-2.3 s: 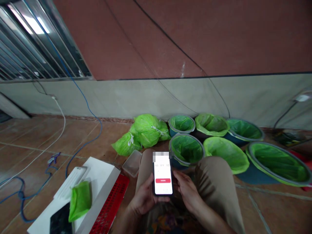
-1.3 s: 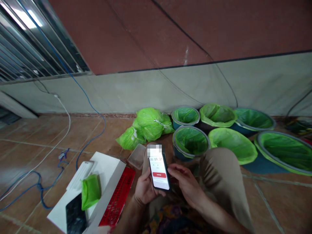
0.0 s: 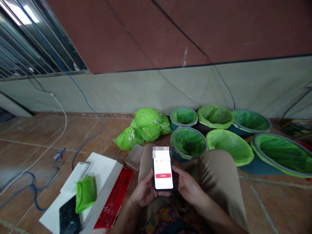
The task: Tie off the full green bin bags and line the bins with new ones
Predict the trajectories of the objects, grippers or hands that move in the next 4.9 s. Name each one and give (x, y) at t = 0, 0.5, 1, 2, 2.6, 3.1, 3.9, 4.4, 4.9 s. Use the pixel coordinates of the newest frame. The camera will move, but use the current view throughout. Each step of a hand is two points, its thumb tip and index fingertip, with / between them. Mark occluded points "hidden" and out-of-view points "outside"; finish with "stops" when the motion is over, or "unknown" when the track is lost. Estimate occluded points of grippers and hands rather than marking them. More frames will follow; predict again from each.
smartphone with lit timer screen: (163, 169) (163, 169) (163, 169) (163, 169) (162, 169) (162, 170) (162, 170) (154, 172) (158, 172)
left hand: (154, 171)/(165, 170) (154, 171)/(166, 170) (154, 171)/(166, 171) (154, 171)/(166, 171) (154, 171)/(166, 171) (154, 171)/(166, 171) (153, 171)/(166, 171) (148, 173)/(158, 174) (149, 173)/(161, 173)
right hand: (173, 166)/(167, 167) (173, 167)/(167, 166) (173, 166)/(167, 166) (172, 167)/(167, 166) (172, 167)/(168, 167) (172, 167)/(168, 167) (172, 167)/(168, 168) (162, 172)/(162, 176) (168, 170)/(166, 171)

